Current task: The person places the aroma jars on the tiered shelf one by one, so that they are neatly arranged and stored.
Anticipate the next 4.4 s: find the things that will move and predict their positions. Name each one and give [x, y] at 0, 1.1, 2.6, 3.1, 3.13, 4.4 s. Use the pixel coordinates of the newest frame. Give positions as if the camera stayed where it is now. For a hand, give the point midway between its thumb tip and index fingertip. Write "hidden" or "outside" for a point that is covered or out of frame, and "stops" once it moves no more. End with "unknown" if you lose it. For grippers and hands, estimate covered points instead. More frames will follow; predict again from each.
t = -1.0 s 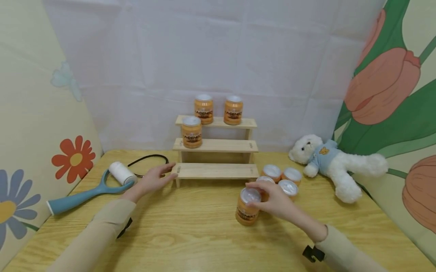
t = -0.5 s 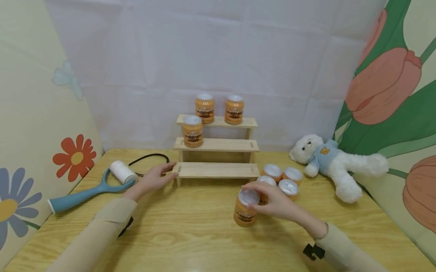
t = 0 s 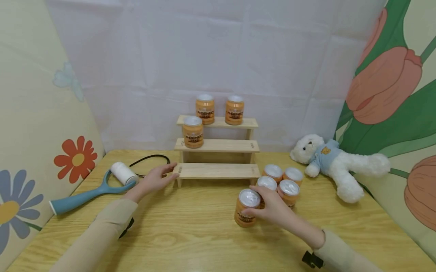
orange aroma jar: [247, 208] [247, 214] [231, 148] [225, 141] [225, 141] [219, 134]
right hand: [231, 197] [230, 203] [215, 139] [209, 131] [209, 130] [207, 125]

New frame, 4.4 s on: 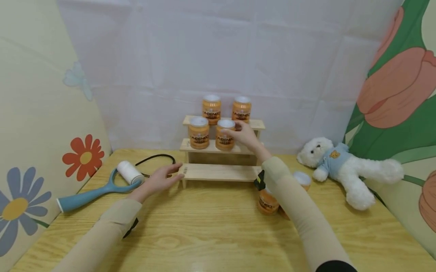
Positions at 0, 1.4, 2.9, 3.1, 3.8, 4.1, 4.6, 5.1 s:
right hand: [213, 126] [228, 136] [265, 180] [270, 183] [275, 190] [274, 190] [280, 193] [279, 194]

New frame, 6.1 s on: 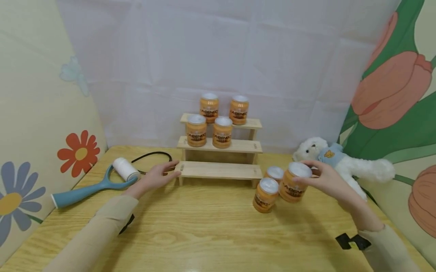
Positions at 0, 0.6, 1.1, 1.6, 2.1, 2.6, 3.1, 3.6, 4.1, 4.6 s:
orange aroma jar: [296, 182] [281, 164] [266, 152] [256, 144] [250, 139] [247, 137] stops
right hand: [281, 169] [267, 153] [252, 140] [241, 133] [238, 129] [233, 127] [234, 126] [234, 127] [236, 128] [245, 133]

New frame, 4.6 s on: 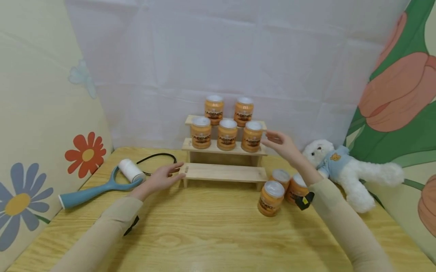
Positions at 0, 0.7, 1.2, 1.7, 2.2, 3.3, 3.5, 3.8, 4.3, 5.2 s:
orange aroma jar: [270, 198] [270, 198] [270, 198] [271, 197] [270, 201] [270, 204] [270, 204] [267, 203] [253, 192] [222, 176]
right hand: [249, 136] [260, 158] [260, 174] [257, 184] [255, 187] [256, 195] [256, 194] [253, 192] [238, 182] [207, 167]

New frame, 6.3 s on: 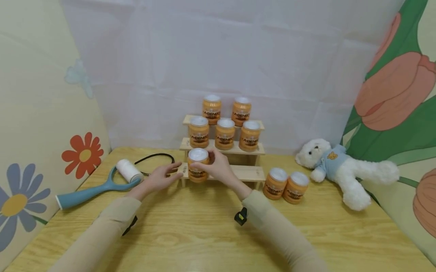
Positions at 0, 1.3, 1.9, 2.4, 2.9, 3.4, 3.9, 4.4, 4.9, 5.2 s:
right hand: [184, 159] [181, 152] [183, 152] [192, 158] [211, 162] [236, 161] [260, 164] [275, 168] [281, 174] [280, 176]

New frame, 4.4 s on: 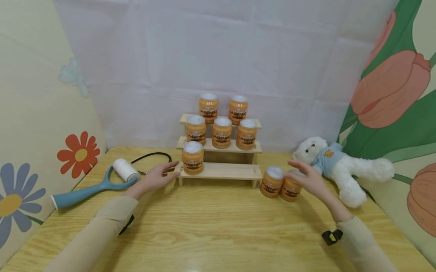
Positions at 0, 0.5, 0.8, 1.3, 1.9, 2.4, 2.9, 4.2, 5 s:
orange aroma jar: [292, 186] [293, 186] [292, 186] [292, 190] [283, 197] [270, 191] [253, 182] [226, 166] [221, 161]
right hand: [271, 166] [278, 172] [277, 174] [277, 182] [268, 186] [255, 180] [239, 172] [211, 157] [206, 152]

